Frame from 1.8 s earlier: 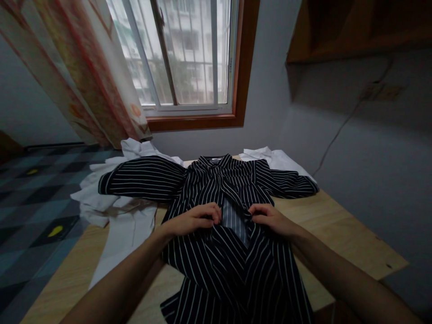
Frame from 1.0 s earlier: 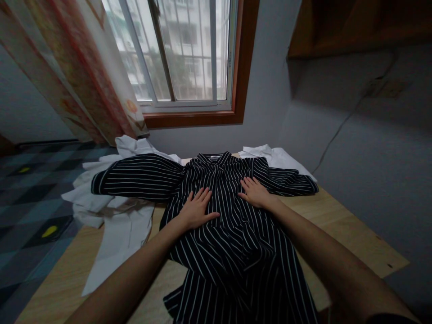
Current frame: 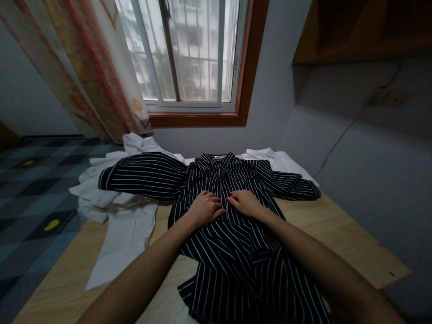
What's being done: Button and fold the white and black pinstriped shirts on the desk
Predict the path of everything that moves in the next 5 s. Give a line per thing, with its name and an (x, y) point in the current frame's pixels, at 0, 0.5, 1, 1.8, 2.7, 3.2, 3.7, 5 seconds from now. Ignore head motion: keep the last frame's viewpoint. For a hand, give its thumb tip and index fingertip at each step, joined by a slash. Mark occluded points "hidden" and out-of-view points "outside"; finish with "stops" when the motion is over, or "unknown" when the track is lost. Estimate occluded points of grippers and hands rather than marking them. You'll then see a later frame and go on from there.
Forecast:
left hand: (225, 211)/(222, 209) (225, 211)/(217, 215) (219, 193)/(220, 197) (227, 199)/(223, 200) (224, 192)/(224, 196) (223, 192)/(223, 197) (224, 193)/(225, 198) (219, 193)/(223, 189)
right hand: (228, 199)/(230, 200) (231, 199)/(231, 197) (229, 202)/(230, 201) (231, 192)/(230, 193) (230, 194)/(227, 195) (228, 193)/(227, 197) (226, 197)/(227, 195) (236, 187)/(235, 186)

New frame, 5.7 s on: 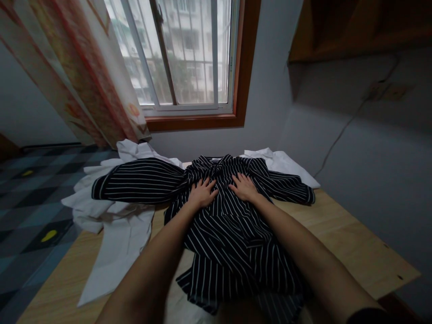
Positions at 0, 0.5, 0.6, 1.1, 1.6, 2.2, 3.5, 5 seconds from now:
left hand: (217, 190)/(215, 180) (214, 233)/(219, 217) (212, 266)/(220, 236) (194, 255)/(197, 261) (181, 263)/(182, 263) (204, 249)/(201, 256) (217, 191)/(212, 179) (221, 202)/(222, 201)
right hand: (230, 185)/(233, 176) (240, 207)/(235, 196) (250, 245)/(239, 216) (264, 250)/(261, 250) (295, 261)/(298, 262) (267, 272)/(263, 274) (233, 185)/(232, 180) (232, 206)/(230, 204)

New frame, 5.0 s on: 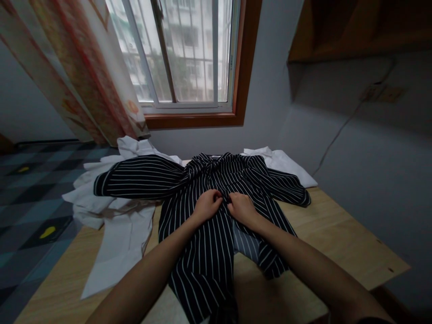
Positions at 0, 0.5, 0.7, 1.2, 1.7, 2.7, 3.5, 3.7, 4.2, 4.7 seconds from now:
left hand: (221, 199)/(222, 198) (225, 204)/(225, 204) (224, 200)/(224, 200) (225, 200)/(226, 201) (225, 200)/(225, 203) (227, 194)/(225, 204) (227, 194)/(228, 200) (227, 198)/(228, 198) (223, 196)/(225, 198) (242, 247)/(237, 237)
right hand: (232, 203)/(230, 202) (232, 199)/(230, 199) (233, 199)/(230, 198) (232, 199)/(229, 198) (231, 199)/(228, 198) (230, 200)/(228, 200) (230, 198)/(229, 198) (230, 197)/(230, 198) (233, 193)/(233, 193) (271, 278)/(260, 268)

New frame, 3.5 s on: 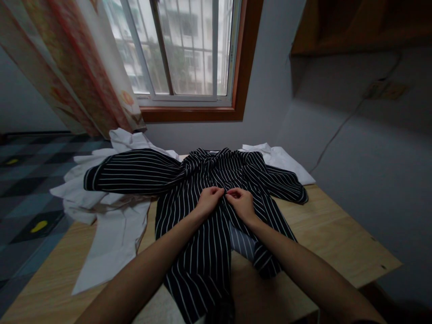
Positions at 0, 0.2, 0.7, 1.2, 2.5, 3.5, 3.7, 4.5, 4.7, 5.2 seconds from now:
black pinstriped shirt: (225, 197) (225, 197) (224, 196) (225, 196) (228, 203) (219, 186) stops
left hand: (224, 191)/(224, 196) (224, 194)/(224, 194) (219, 193)/(221, 195) (238, 244)/(233, 235) (211, 204)/(213, 197) (206, 187)/(203, 190) (198, 225)/(195, 223) (193, 244)/(202, 229) (217, 286)/(228, 266) (214, 255)/(216, 229)
right hand: (227, 194)/(226, 194) (227, 194)/(226, 194) (230, 190)/(230, 189) (266, 275)/(255, 265) (260, 204)/(256, 197) (244, 184)/(240, 181) (263, 228)/(256, 208) (279, 216)/(283, 226) (288, 217)/(283, 213) (268, 245)/(260, 234)

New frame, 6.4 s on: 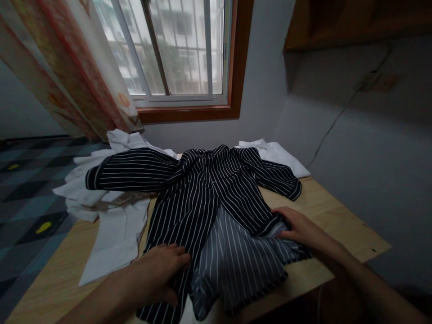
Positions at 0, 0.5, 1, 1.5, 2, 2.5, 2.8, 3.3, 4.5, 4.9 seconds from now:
black pinstriped shirt: (215, 193) (216, 193) (215, 197) (218, 200) (219, 201) stops
left hand: (175, 298)/(182, 277) (191, 279)/(189, 280) (200, 281)/(191, 291) (221, 230)/(217, 225) (226, 229)/(224, 226) (227, 220)/(224, 224) (228, 215)/(226, 219) (227, 214)/(225, 219) (229, 211)/(228, 220) (230, 211)/(229, 217)
right hand: (277, 231)/(272, 216) (278, 233)/(272, 223) (278, 291)/(273, 288) (228, 226)/(231, 218) (236, 219)/(234, 220) (233, 214)/(234, 216) (235, 211)/(234, 209) (232, 215)/(230, 214) stops

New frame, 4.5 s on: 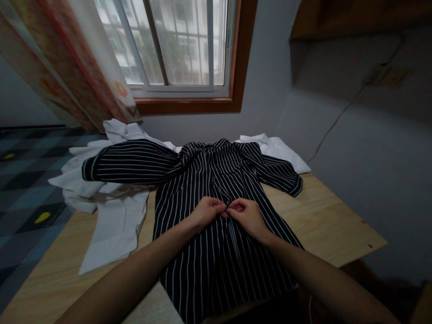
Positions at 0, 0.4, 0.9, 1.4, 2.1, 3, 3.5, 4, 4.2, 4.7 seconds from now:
left hand: (228, 205)/(226, 215) (229, 206)/(228, 212) (227, 204)/(224, 210) (228, 207)/(229, 206) (228, 208)/(225, 207) (229, 210)/(229, 215) stops
right hand: (228, 210)/(229, 210) (229, 209)/(229, 210) (226, 211)/(230, 209) (229, 208)/(232, 204) (233, 207)/(233, 202) (233, 206)/(234, 201) (232, 206)/(235, 202) (231, 208)/(234, 203) (230, 210)/(232, 204) (231, 210)/(233, 206)

